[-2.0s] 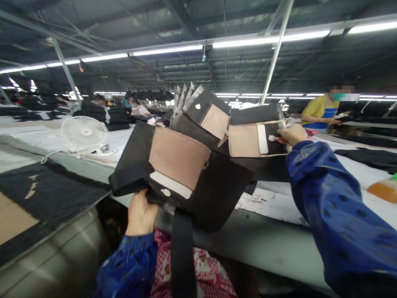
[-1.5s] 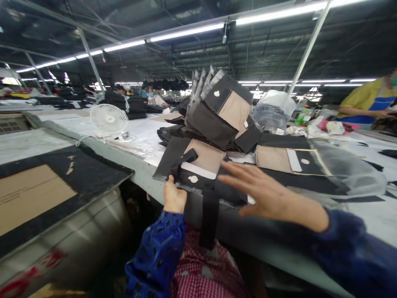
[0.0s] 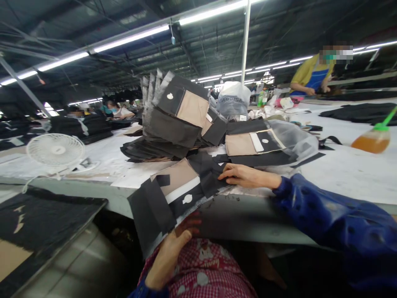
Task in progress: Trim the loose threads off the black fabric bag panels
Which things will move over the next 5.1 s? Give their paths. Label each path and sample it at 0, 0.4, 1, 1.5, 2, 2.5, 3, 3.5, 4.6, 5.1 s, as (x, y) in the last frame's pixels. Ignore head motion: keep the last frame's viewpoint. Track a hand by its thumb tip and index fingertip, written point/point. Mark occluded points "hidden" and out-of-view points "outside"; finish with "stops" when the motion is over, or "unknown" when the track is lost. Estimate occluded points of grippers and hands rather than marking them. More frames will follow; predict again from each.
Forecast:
black bag panel with tan lining and straps: (181, 192) (180, 189) (193, 177) (192, 177) (193, 176) (195, 176) stops
left hand: (190, 225)/(195, 217) (154, 219)/(148, 211) (223, 200)/(228, 188) (238, 220)/(235, 222) (240, 228)/(235, 235) (237, 192)/(235, 186) (235, 184)/(235, 187) (234, 181)/(234, 185) (236, 183)/(233, 186) (235, 184)/(234, 187)
right hand: (224, 180)/(217, 181) (226, 178)/(220, 177) (233, 173)/(227, 172) (232, 173)/(228, 172) (232, 172)/(228, 172) (238, 172)/(231, 169) (243, 180)/(241, 184) (246, 182)/(244, 183) (245, 182)/(244, 183) (248, 181)/(243, 174)

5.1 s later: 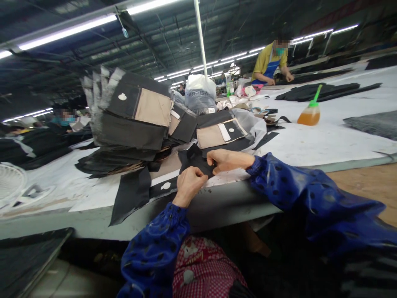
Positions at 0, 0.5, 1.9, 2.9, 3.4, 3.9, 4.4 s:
black bag panel with tan lining and straps: (164, 178) (160, 179) (160, 180) (156, 181) (156, 182) (156, 177) (158, 178)
left hand: (205, 177)/(204, 180) (190, 182)/(190, 178) (193, 181)/(190, 187) (185, 184)/(186, 188) (182, 182)/(184, 185) (173, 187)/(174, 180) (174, 186)/(177, 189)
right hand: (215, 171)/(210, 166) (209, 178)/(207, 177) (205, 180)/(205, 177) (193, 184)/(195, 182) (189, 185)/(195, 181) (187, 184)/(186, 184) (184, 185)/(188, 184)

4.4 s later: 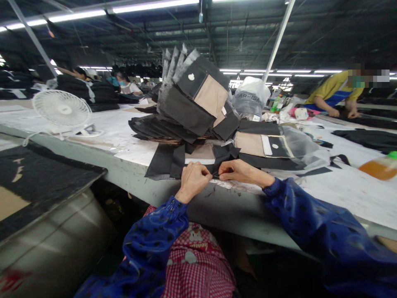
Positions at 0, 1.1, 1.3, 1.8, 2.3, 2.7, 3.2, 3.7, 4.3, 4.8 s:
black bag panel with tan lining and straps: (197, 161) (206, 158) (205, 159) (203, 158) (202, 160) (201, 159) (201, 159) (208, 158) stops
left hand: (208, 174)/(209, 178) (214, 173)/(212, 176) (212, 172)/(211, 176) (209, 176)/(210, 176) (197, 173)/(196, 177) (196, 173)/(196, 177) (190, 184)/(196, 172) (203, 176)/(203, 176) (199, 172)/(200, 177) (199, 172)/(200, 177)
right hand: (220, 177)/(222, 178) (225, 172)/(227, 174) (224, 174)/(226, 174) (218, 175)/(217, 172) (211, 175)/(212, 175) (202, 175)/(212, 173) (203, 174)/(212, 173) (213, 173)/(221, 173) (211, 175)/(222, 173) (208, 174)/(218, 169)

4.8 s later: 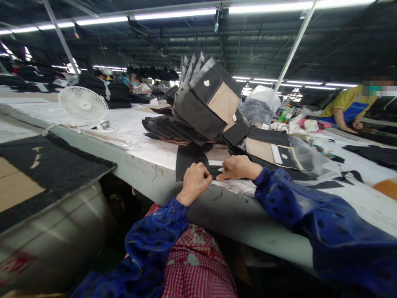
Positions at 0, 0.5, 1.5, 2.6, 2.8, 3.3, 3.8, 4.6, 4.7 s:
left hand: (208, 175)/(209, 180) (207, 173)/(208, 180) (202, 174)/(202, 178) (196, 175)/(195, 178) (199, 171)/(198, 175) (192, 171)/(189, 173) (190, 172)/(187, 175) (173, 164)/(177, 162) (179, 169)/(179, 167)
right hand: (217, 178)/(227, 174) (210, 178)/(218, 176) (206, 177)/(216, 174) (199, 176)/(205, 177) (202, 174)/(208, 175) (202, 174)/(208, 174) (197, 172)/(206, 170) (191, 174)/(195, 175) (191, 174)/(195, 175)

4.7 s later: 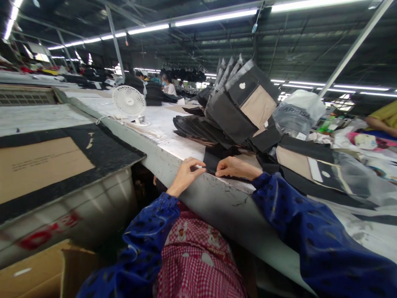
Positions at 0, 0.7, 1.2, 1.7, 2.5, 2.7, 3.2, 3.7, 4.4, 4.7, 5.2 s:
black bag panel with tan lining and straps: (243, 162) (241, 162) (239, 167) (233, 155) (234, 163) (232, 184) (243, 180) (250, 192) (252, 196) (252, 200) (245, 194)
left hand: (205, 168)/(205, 166) (201, 164)/(203, 164) (209, 171)/(210, 175) (210, 156)/(211, 138) (215, 136)/(217, 136) (207, 156)/(212, 155) (207, 177)/(215, 177) (205, 183)/(215, 185) (211, 186)/(223, 188) (214, 192)/(229, 195) (199, 170)/(205, 169)
right hand: (216, 175)/(219, 177) (208, 173)/(219, 175) (213, 167)/(220, 173) (231, 152)/(226, 152) (221, 143)/(215, 133) (216, 163)/(214, 163) (218, 178)/(221, 178) (219, 186)/(224, 191) (229, 185)/(232, 191) (226, 193)/(235, 200) (223, 193)/(225, 181)

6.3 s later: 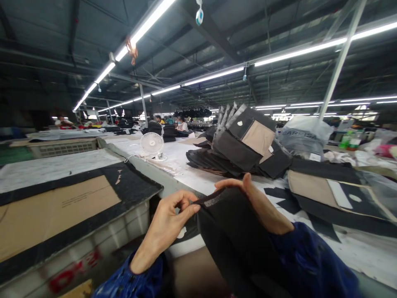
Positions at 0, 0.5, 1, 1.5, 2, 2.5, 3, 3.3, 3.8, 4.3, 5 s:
black bag panel with tan lining and straps: (226, 244) (225, 250) (228, 255) (227, 256) (224, 256) (228, 257) (229, 261) (226, 257) (242, 266) (243, 267) (248, 263)
left hand: (199, 202)/(196, 203) (206, 200)/(211, 197) (214, 200)/(219, 207) (213, 204)/(217, 216) (214, 206)/(218, 211) (221, 207)/(226, 215) (221, 207)/(221, 219) (219, 198)/(219, 210) (221, 206)/(227, 213) (220, 206)/(224, 219) (227, 203)/(232, 208)
right hand: (236, 178)/(215, 187) (226, 193)/(223, 198) (224, 203)/(220, 207) (224, 208)/(221, 214) (228, 211)/(225, 218) (229, 212)/(226, 218) (231, 213)/(229, 223) (233, 207)/(230, 215) (234, 208)/(230, 213) (234, 209)/(230, 215) (239, 202)/(235, 208)

